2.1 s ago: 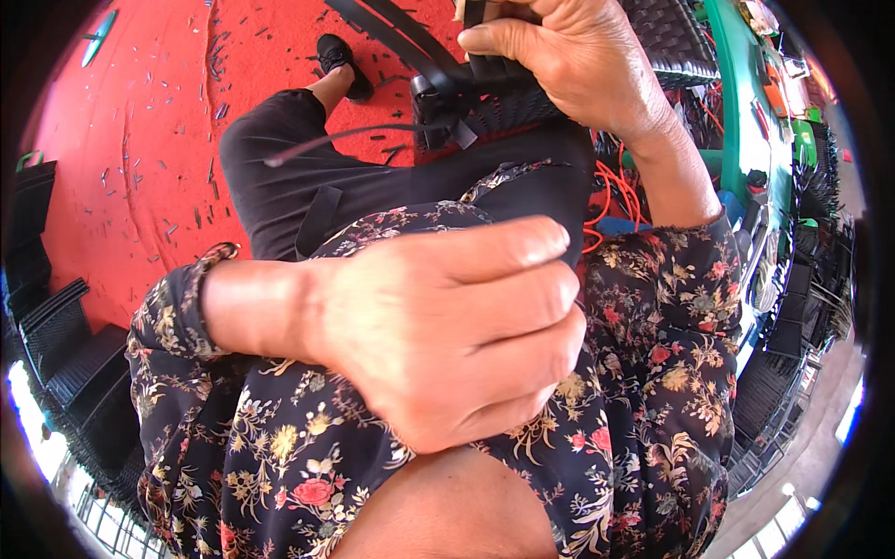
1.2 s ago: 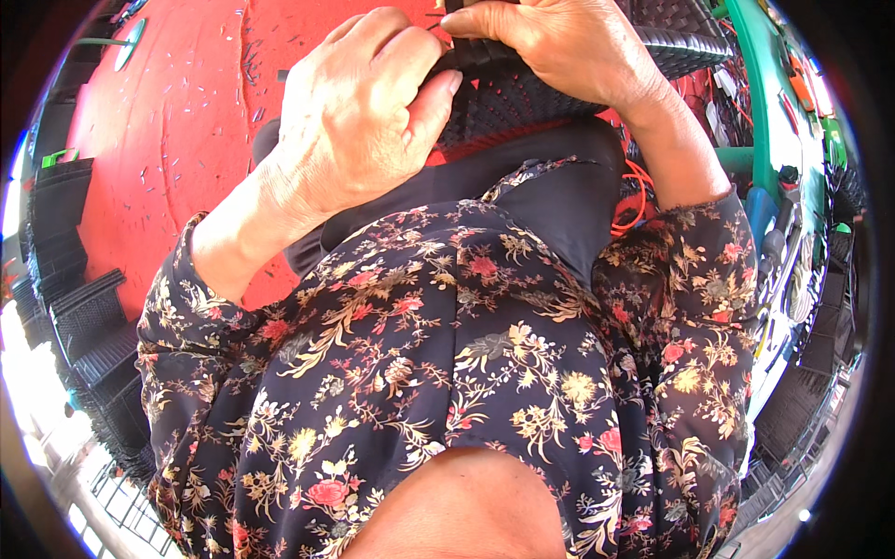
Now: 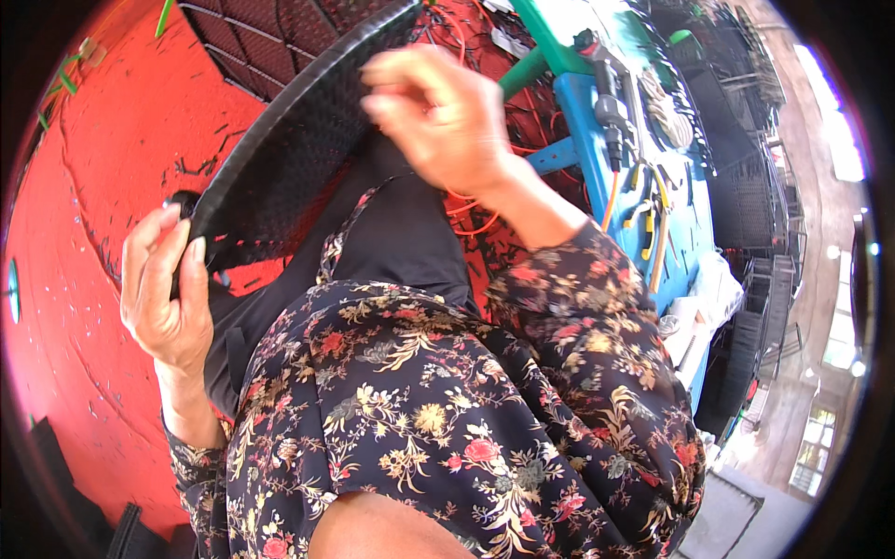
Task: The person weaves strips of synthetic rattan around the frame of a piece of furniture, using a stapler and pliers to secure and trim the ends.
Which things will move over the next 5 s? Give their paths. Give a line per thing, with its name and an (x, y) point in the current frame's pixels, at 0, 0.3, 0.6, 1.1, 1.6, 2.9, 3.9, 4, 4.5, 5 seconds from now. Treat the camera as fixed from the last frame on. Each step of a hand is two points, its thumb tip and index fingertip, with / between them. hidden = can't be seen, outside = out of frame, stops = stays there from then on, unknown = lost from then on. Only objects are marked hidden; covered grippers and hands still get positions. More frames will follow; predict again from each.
black woven rattan furniture frame: (294, 140) (274, 135) (226, 159) (213, 170) (239, 157) (263, 133) (292, 120) (276, 127) (275, 136) (252, 139)
gray pneumatic staple gun: (610, 95) (581, 84) (596, 77) (610, 45) (424, 135) (404, 160) (564, 39) (566, 36) (585, 90) (585, 90)
wooden-handled hammer: (660, 245) hidden hidden hidden hidden hidden hidden hidden (652, 215) (710, 187)
left hand: (186, 242)/(181, 224) (164, 270)/(157, 253) (168, 272)/(153, 253) (211, 245)/(187, 229) (243, 220)/(228, 208) (285, 209)/(261, 193) (166, 266)/(161, 231) (148, 286)/(143, 249) (132, 296)/(125, 258) (225, 253)/(174, 202)
right hand: (373, 108)/(371, 83) (571, 86)/(605, 84) (590, 97)/(582, 84) (608, 69)/(609, 70) (483, 299)/(440, 157) (492, 320)/(467, 223) (523, 40)/(557, 35) (527, 43)/(563, 31) (646, 182)/(666, 183) (692, 202)/(711, 200)

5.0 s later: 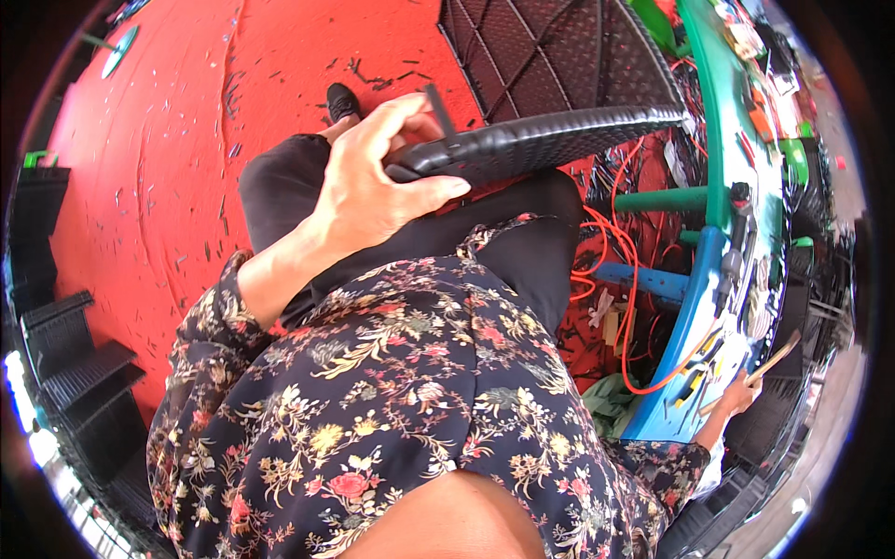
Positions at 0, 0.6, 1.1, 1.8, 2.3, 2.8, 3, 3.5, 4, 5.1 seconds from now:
black woven rattan furniture frame: (559, 123) (542, 123) (557, 132) (544, 153) (557, 147) (567, 139) (552, 135) (517, 116) (493, 115) (502, 126)
wooden-handled hammer: (762, 369) (702, 171) (652, 183) (754, 311) (684, 419) hidden hidden hidden hidden hidden
yellow-handled cutting pliers: (710, 347) (710, 347) (710, 347) (710, 347) (710, 347) (696, 343) (734, 351) (586, 157) (523, 151) (691, 367)
left hand: (456, 188)/(432, 102) (463, 182)/(452, 105) (467, 176)/(462, 106) (408, 124)/(412, 86) (358, 110)/(370, 85) (364, 122)/(374, 97) (365, 123)/(373, 104) (401, 159)/(414, 113) (396, 162)/(424, 129) (442, 326)/(446, 317)
right hand: (744, 373)/(758, 380) (651, 328)/(676, 260) (647, 317)/(652, 260) (734, 332)/(751, 323) (689, 397)/(701, 404) (689, 332)/(694, 333) (708, 342)/(719, 340) (613, 211)/(625, 137) (600, 194)/(561, 110) (717, 286)/(731, 270)

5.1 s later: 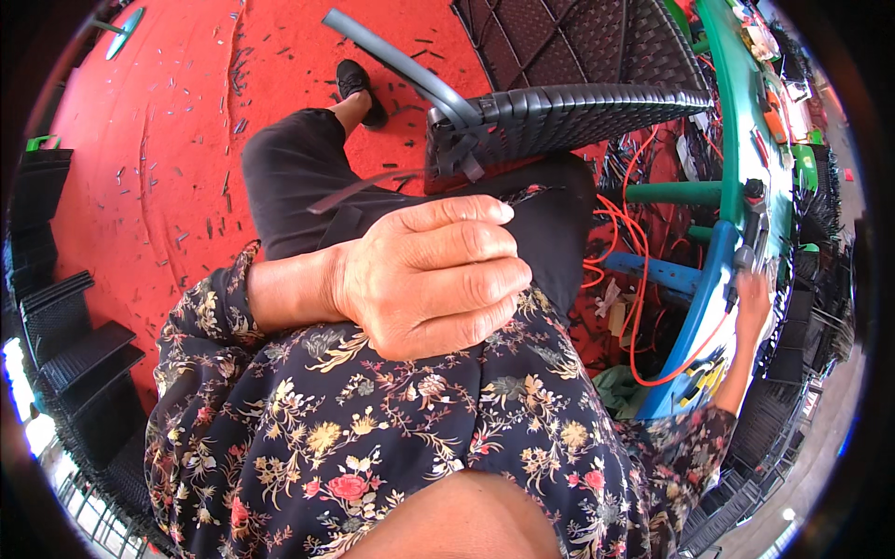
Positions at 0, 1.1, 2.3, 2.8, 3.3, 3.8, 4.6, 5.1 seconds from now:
black woven rattan furniture frame: (566, 105) (544, 137) (543, 133) (550, 126) (570, 130) (551, 109) (529, 110) (542, 119)
left hand: (496, 301)/(502, 291) (501, 267)/(516, 251) (475, 68)/(481, 63) (457, 89)/(454, 44) (453, 154)/(438, 143) (473, 121)/(454, 119) (503, 91)/(502, 75) (481, 66)/(460, 61)
right hand: (740, 285)/(753, 271) (491, 82)/(485, 10) (546, 74)/(556, 82) (500, 10)/(501, 28) (512, 1)/(508, 18) outside/(533, 13) (555, 16)/(548, 23) outside/(542, 6)

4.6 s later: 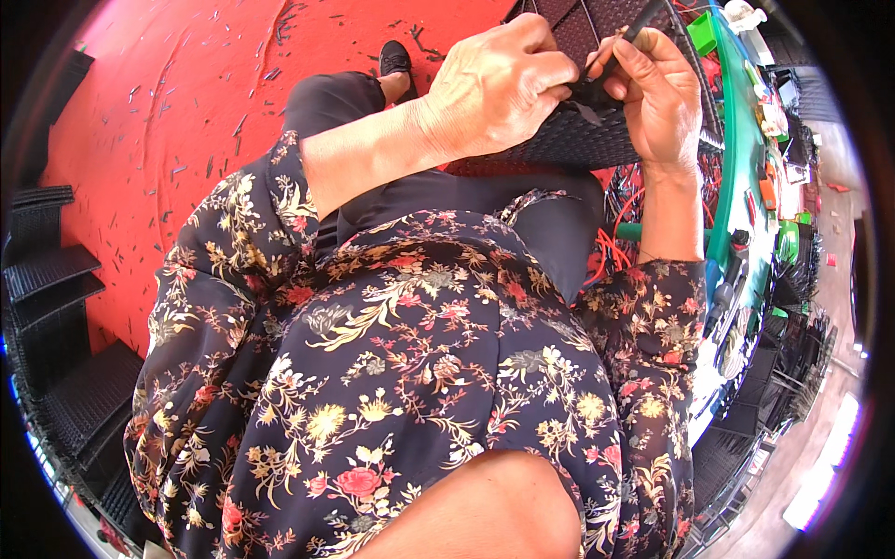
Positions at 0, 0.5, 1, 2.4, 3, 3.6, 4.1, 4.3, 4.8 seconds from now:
black woven rattan furniture frame: (580, 119) (591, 129) (598, 140) (590, 122) (580, 110) (658, 123) (664, 120) (658, 119) (598, 137)
left hand: (562, 95)/(567, 81) (548, 67)/(535, 57) (547, 82)/(529, 64) (533, 76)/(489, 74) (576, 81)/(543, 88) (575, 49)/(561, 57) (545, 87)/(564, 79) (525, 94)/(565, 85) (533, 93)/(533, 88)
right hand: (625, 44)/(616, 48) (618, 23)/(616, 32) (609, 18)/(608, 31) (628, 33)/(624, 42) (675, 67)/(661, 42) (576, 99)/(596, 82) (575, 113)/(588, 110) (557, 112)/(568, 108) (606, 76)/(619, 74)

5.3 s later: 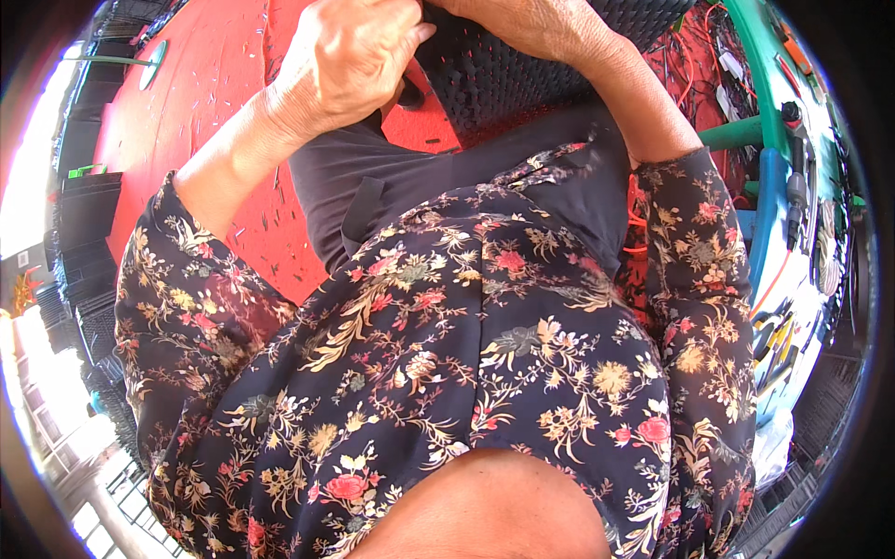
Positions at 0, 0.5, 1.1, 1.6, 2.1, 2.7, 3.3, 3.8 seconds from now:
black woven rattan furniture frame: (517, 70) (514, 72) (548, 17) (501, 57) (507, 60) (508, 55) (506, 41) (566, 5)
left hand: (412, 39)/(400, 41) (398, 50)/(387, 53) (420, 64)/(414, 60) (418, 35)/(405, 33) (410, 32)/(413, 26) (418, 46)/(417, 36) (392, 36)/(392, 29) (454, 255)/(457, 238)
right hand: outside (449, 21)/(465, 6) (461, 91)/(470, 56) (488, 24)/(483, 4) (467, 12)/outside (472, 13)/(482, 0) (509, 6)/outside (452, 39)/(433, 7)

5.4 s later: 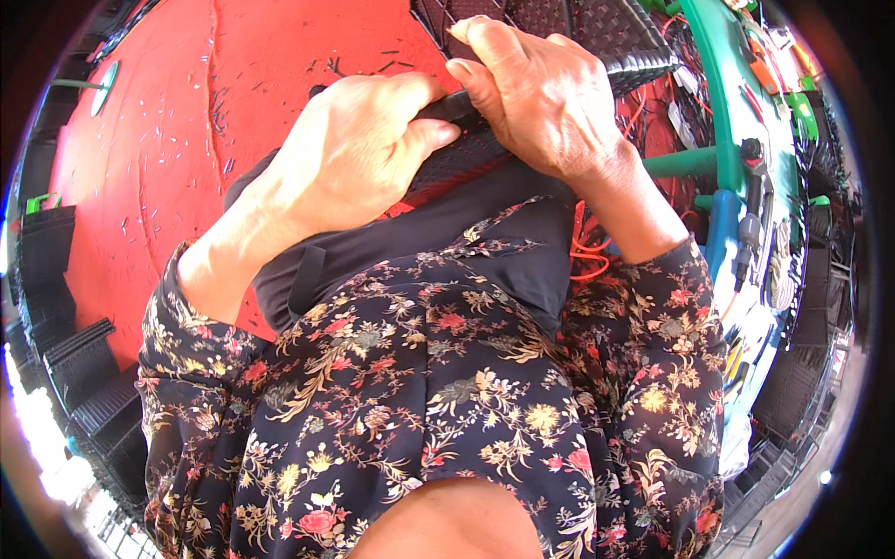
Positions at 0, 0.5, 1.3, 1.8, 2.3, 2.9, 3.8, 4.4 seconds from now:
black woven rattan furniture frame: (559, 70) (509, 107) (475, 82) (460, 101) (470, 98) (480, 77) (495, 84) (502, 95)
left hand: (427, 129)/(427, 105) (455, 123)/(423, 108) (449, 19)/(431, 19) outside outside (447, 119)/(418, 88) (484, 149)/(444, 127) (484, 144)/(439, 129)
right hand: (454, 72)/(457, 34) (595, 42)/(599, 17) (459, 102)/(459, 91) (516, 61)/(553, 14) (446, 96)/(442, 41) (465, 65)/(469, 63) (480, 83)/(500, 132) outside/(420, 13)

